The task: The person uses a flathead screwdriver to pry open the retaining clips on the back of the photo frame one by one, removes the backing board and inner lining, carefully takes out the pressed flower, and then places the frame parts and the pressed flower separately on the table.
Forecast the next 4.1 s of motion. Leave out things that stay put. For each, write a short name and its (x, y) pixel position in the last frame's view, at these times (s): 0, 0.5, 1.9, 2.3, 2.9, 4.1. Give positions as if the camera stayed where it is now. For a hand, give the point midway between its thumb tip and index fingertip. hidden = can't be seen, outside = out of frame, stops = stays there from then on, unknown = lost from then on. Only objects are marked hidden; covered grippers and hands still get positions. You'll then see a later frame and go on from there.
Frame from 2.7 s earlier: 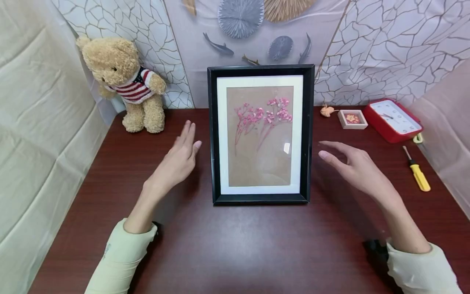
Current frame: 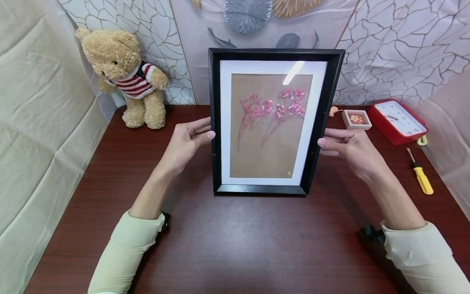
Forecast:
black photo frame: (267, 127) (271, 122) (275, 130) (277, 161) (267, 165) (259, 165)
left hand: (220, 127) (220, 123) (216, 135) (223, 141) (218, 142) (220, 138)
right hand: (320, 136) (325, 134) (325, 151) (320, 147) (311, 145) (305, 142)

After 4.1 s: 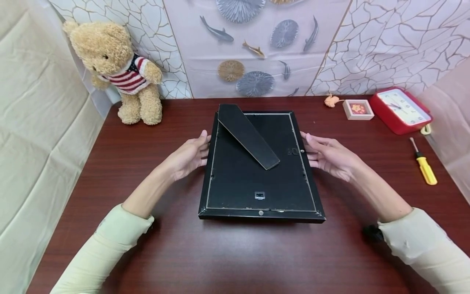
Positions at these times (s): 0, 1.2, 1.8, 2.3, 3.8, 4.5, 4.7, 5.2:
yellow-handled flathead screwdriver: (422, 162) (422, 162) (422, 162) (422, 162) hidden hidden (401, 137) (345, 133)
left hand: (217, 133) (220, 138) (221, 140) (220, 127) (227, 129) stops
right hand: (304, 135) (300, 138) (302, 139) (401, 133) unknown

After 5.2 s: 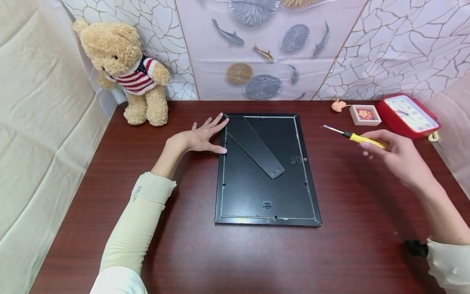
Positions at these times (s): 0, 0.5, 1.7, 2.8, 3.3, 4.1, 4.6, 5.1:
yellow-handled flathead screwdriver: (356, 138) (318, 137) (290, 131) (257, 139) (253, 138) (252, 137) stops
right hand: (364, 144) (328, 140) (304, 130) (271, 138) (267, 137) (264, 134) (260, 132) (260, 132)

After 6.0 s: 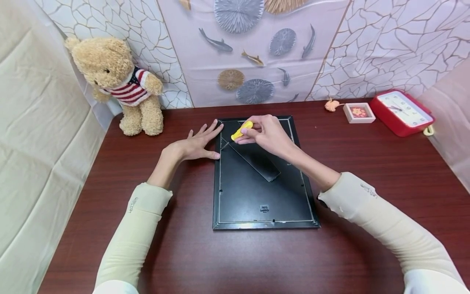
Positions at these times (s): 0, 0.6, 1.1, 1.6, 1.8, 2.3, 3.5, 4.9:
yellow-handled flathead screwdriver: (236, 136) (235, 134) (234, 134) (232, 133) (230, 133) (226, 133) (243, 125) (296, 159)
right hand: (246, 132) (242, 130) (241, 129) (236, 129) (234, 130) (230, 131) (252, 123) (313, 155)

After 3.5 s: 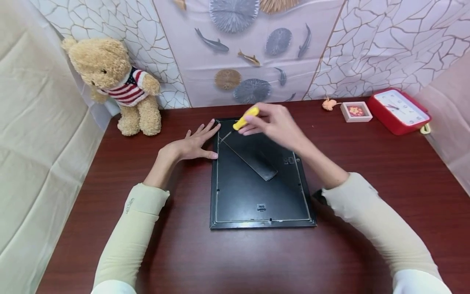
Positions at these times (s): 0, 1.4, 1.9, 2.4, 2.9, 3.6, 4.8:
yellow-handled flathead screwdriver: (239, 125) (293, 158) (282, 164) (270, 173) (250, 181) (245, 182) (233, 179)
left hand: (225, 140) (221, 166) (221, 169) stops
right hand: (248, 122) (309, 154) (297, 162) (283, 169) (264, 179) (258, 181) (239, 179)

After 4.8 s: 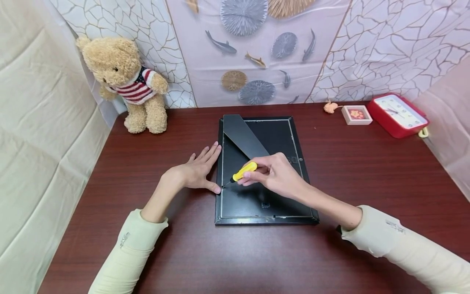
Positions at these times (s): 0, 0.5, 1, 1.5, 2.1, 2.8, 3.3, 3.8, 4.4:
yellow-handled flathead screwdriver: (239, 176) (232, 173) (228, 173) (225, 171) (258, 146) (334, 130) (317, 128) (317, 132) (321, 138)
right hand: (245, 176) (237, 175) (232, 174) (229, 173) (271, 139) (312, 113) (295, 118) (294, 124) (298, 127)

